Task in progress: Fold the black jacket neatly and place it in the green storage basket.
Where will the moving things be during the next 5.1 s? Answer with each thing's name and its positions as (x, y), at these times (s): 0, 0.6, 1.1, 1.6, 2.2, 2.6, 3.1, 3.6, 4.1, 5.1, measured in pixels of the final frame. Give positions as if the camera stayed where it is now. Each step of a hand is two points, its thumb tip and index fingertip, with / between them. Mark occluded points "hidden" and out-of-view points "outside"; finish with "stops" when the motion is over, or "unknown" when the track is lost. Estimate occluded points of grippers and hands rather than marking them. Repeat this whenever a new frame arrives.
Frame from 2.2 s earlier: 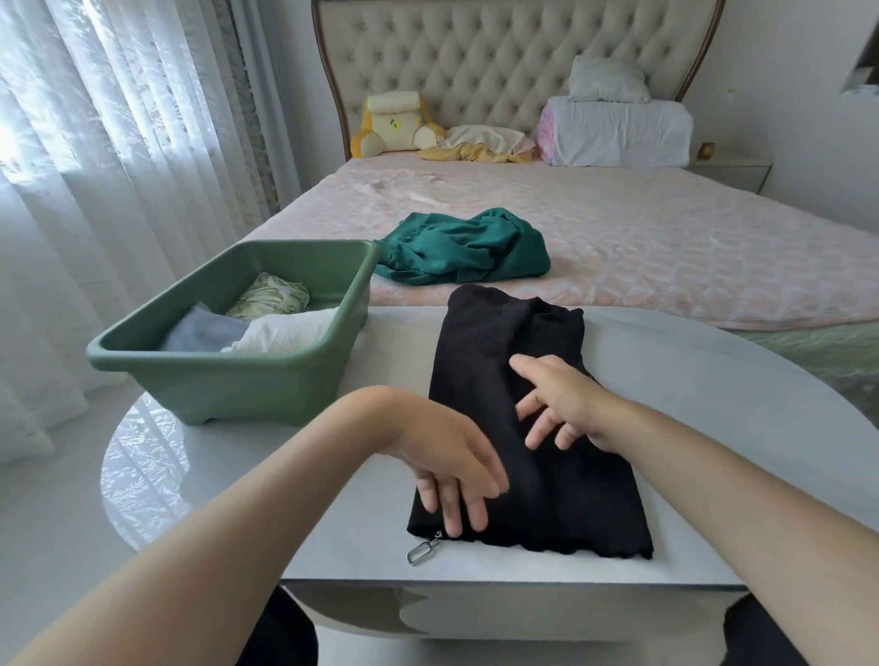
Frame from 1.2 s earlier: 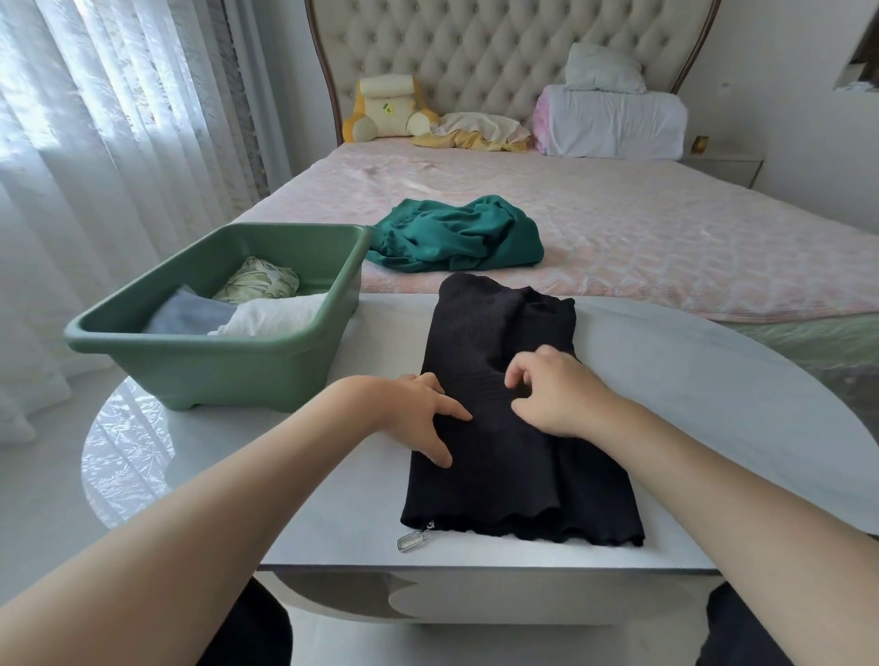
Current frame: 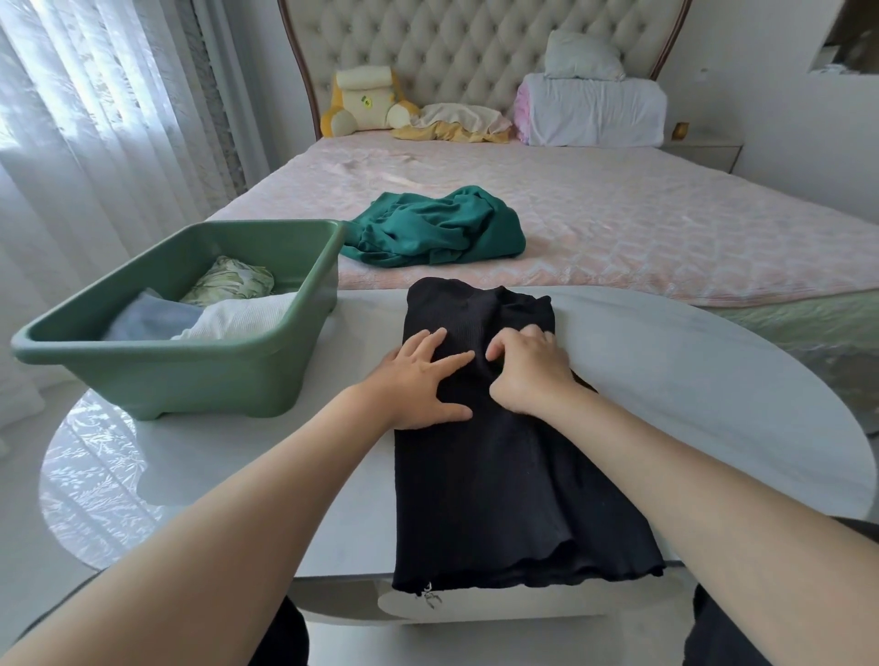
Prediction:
black jacket: (494, 433) (495, 429) (495, 428) (496, 427) (490, 415) (462, 413) (462, 415) (453, 409) (461, 398) (467, 384)
left hand: (472, 408)/(473, 348) (465, 322)/(468, 304) (453, 323)/(441, 309) (474, 326)/(469, 299) (425, 318)/(445, 294) (435, 291)/(427, 308) (406, 314)/(395, 293) (416, 302)/(418, 295) (408, 303)/(404, 290) (468, 455)/(465, 414)
right hand: (507, 378)/(490, 353) (482, 344)/(478, 317) (497, 342)/(495, 312) (521, 327)/(557, 327) (492, 288)/(499, 265) (445, 315)/(445, 269) (421, 328)/(420, 275) (414, 314)/(428, 281) (407, 357)/(423, 286) (482, 406)/(491, 396)

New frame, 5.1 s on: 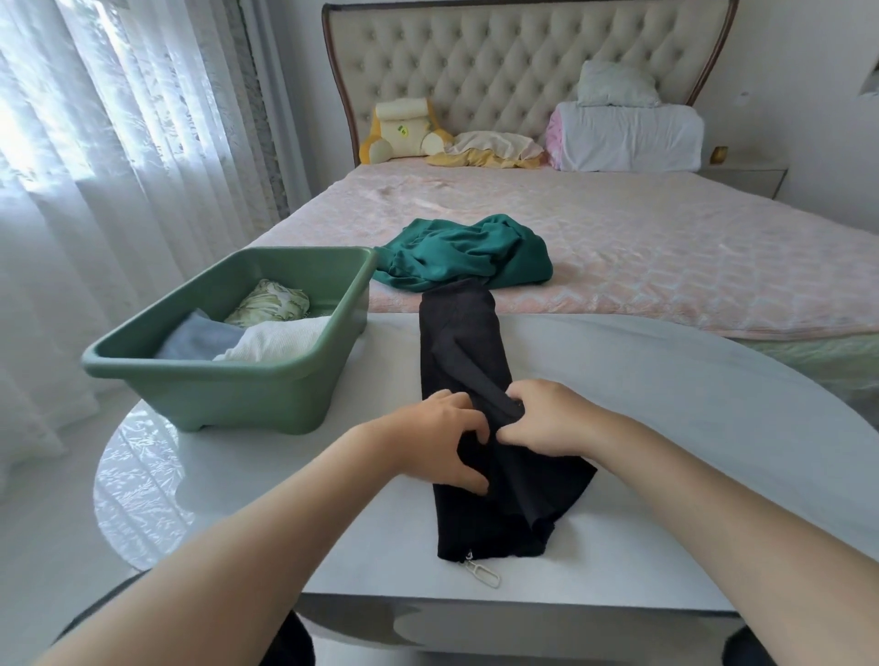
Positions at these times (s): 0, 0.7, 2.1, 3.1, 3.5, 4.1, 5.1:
black jacket: (488, 412) (462, 410) (473, 408) (476, 415) (483, 400) (480, 384) (486, 398)
left hand: (486, 483)/(485, 441) (426, 467)/(423, 475) (448, 520)/(477, 458) (461, 590)/(491, 476) (466, 435)/(471, 407) (498, 452)/(509, 414) (458, 398)/(437, 403)
right hand: (502, 435)/(511, 425) (462, 493)/(455, 437) (534, 501)/(487, 460) (512, 487)/(515, 486) (521, 410)/(543, 440) (510, 405)/(514, 388) (518, 390)/(519, 378)

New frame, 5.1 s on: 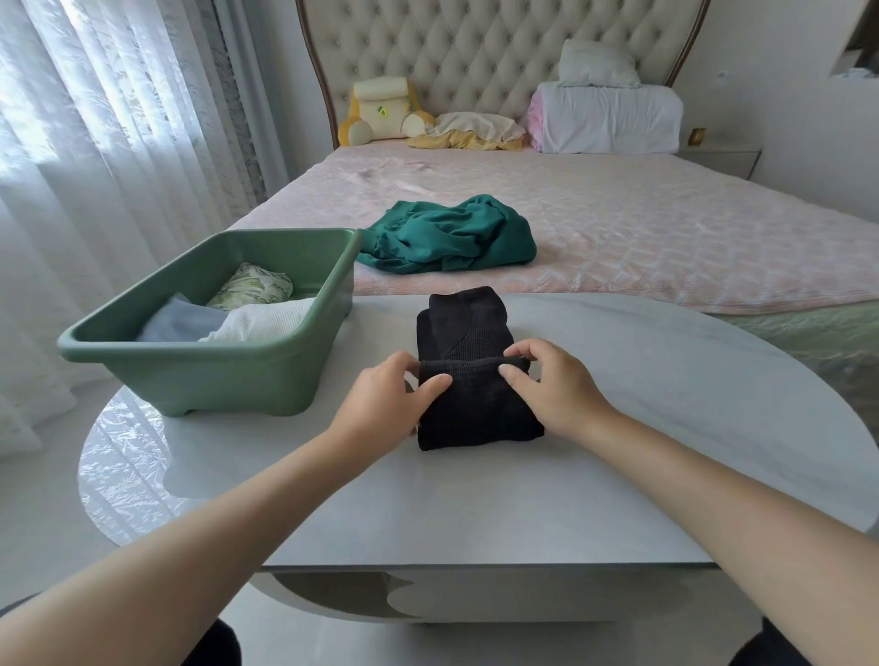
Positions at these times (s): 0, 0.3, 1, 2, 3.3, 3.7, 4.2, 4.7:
black jacket: (474, 373) (484, 364) (470, 382) (449, 362) (445, 371) (443, 382) (439, 370) (441, 363)
left hand: (446, 374)/(425, 380) (481, 389)/(481, 355) (475, 369)/(475, 363) (408, 326)/(424, 337) (437, 314)/(442, 324) (440, 324)/(439, 336) (435, 381)/(414, 340) (448, 422)/(420, 313)
right hand: (505, 364)/(505, 354) (501, 360)/(492, 350) (499, 415)/(473, 361) (474, 332)/(472, 339) (452, 307)/(448, 324) (452, 324)/(443, 316) (464, 406)/(427, 317) (456, 399)/(426, 312)

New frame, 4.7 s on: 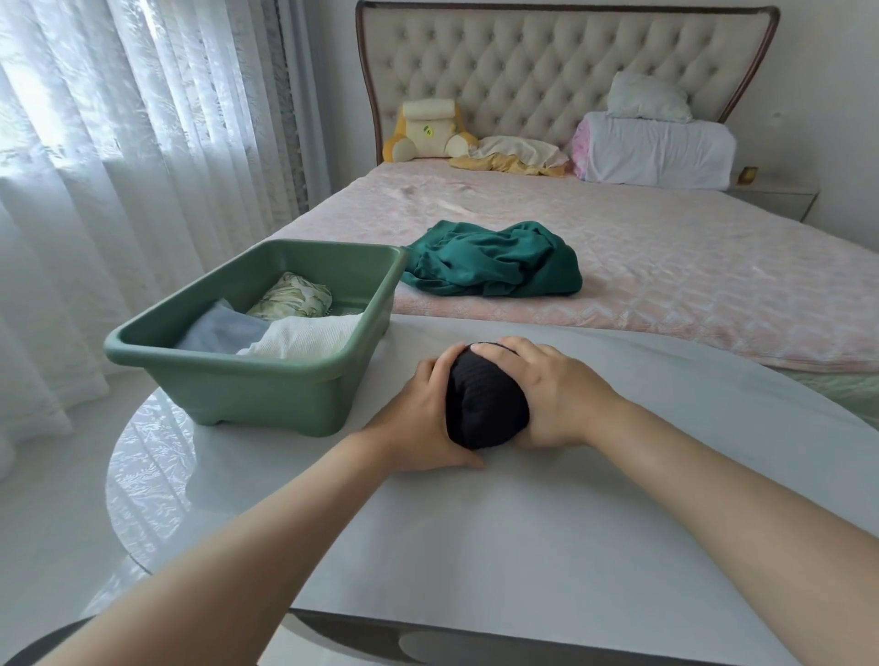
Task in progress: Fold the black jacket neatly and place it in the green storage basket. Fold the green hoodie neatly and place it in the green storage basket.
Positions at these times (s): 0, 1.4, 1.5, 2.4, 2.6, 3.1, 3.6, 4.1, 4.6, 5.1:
black jacket: (485, 398) (306, 251) (311, 274) (337, 309) (336, 298) (340, 308) (339, 299) stops
left hand: (488, 465)/(466, 343) (302, 281)/(299, 229) (302, 303)/(305, 249) (291, 298)/(315, 289) (314, 278)/(327, 265) (342, 280)/(342, 279) (333, 280)/(320, 272) (337, 293)/(340, 269) (382, 210)/(395, 195) (477, 273)/(483, 235)
right hand: (497, 439)/(473, 342) (345, 294)/(317, 218) (342, 314)/(319, 239) (316, 322)/(327, 279) (317, 317)/(345, 259) (341, 303)/(369, 284) (357, 294)/(354, 265) (354, 289)/(358, 264) (445, 237)/(444, 225) (492, 292)/(492, 229)

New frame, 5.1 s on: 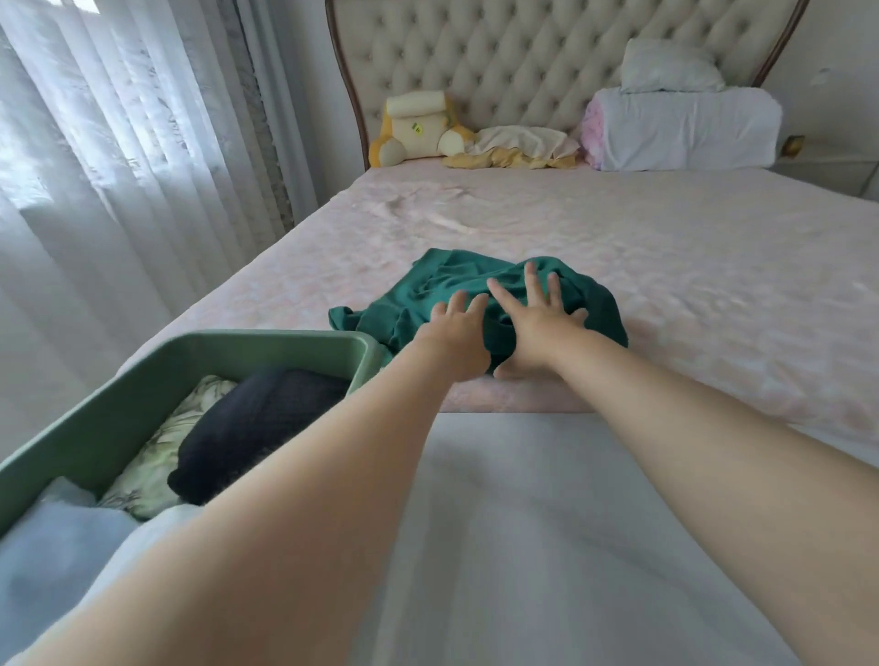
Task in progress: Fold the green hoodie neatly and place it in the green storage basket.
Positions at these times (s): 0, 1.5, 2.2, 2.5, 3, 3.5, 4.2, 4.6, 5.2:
green hoodie: (488, 302) (593, 573) (562, 541) (552, 661) outside (557, 634) outside outside (532, 663)
left hand: (475, 350)/(481, 291) outside outside (380, 650)/(427, 637) outside outside/(501, 572) outside outside (384, 485)/(398, 508)
right hand: (500, 374)/(494, 280) outside (728, 598)/(643, 554) outside (655, 634)/(638, 545) outside/(598, 628) outside/(733, 664) (718, 612)/(721, 587) outside/(631, 518)

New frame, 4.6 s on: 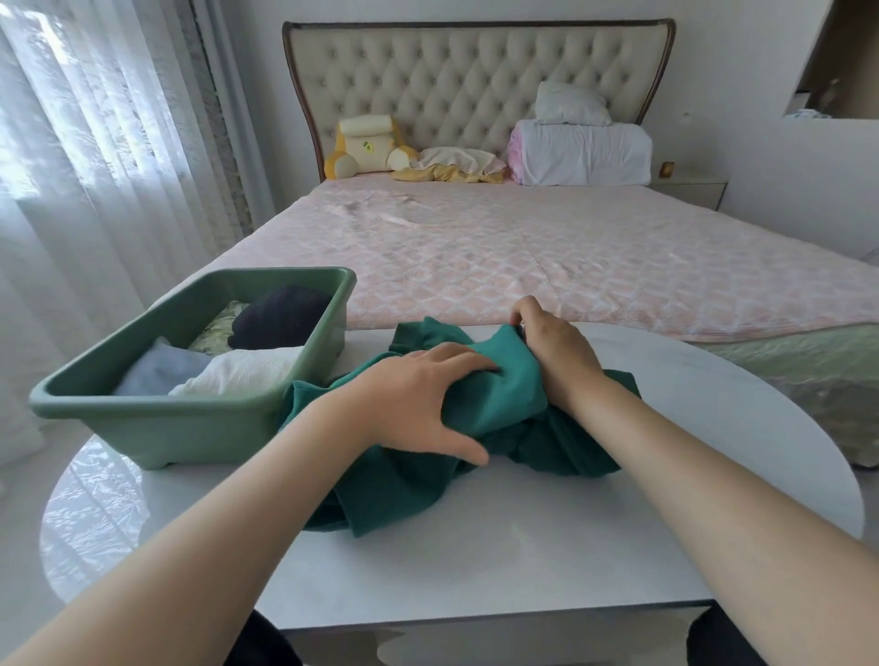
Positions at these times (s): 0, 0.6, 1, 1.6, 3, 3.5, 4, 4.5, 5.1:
green hoodie: (467, 412) (444, 401) (446, 394) (452, 395) (521, 434) (500, 373) (494, 383) (470, 378) (451, 374)
left hand: (480, 441)/(495, 369) (369, 280)/(375, 298) (376, 266)/(372, 275) (435, 383)/(419, 358) (450, 483)/(469, 456) (321, 310)/(371, 337) (445, 351)/(447, 251) (382, 196)/(403, 176) (412, 243)/(402, 180)
right hand: (516, 341)/(515, 328) (473, 364)/(483, 312) (505, 286)/(504, 312) (445, 356)/(450, 341) (480, 471)/(451, 454) (532, 293)/(510, 287) (523, 279)/(509, 296) (505, 301)/(521, 303) (470, 295)/(476, 257)

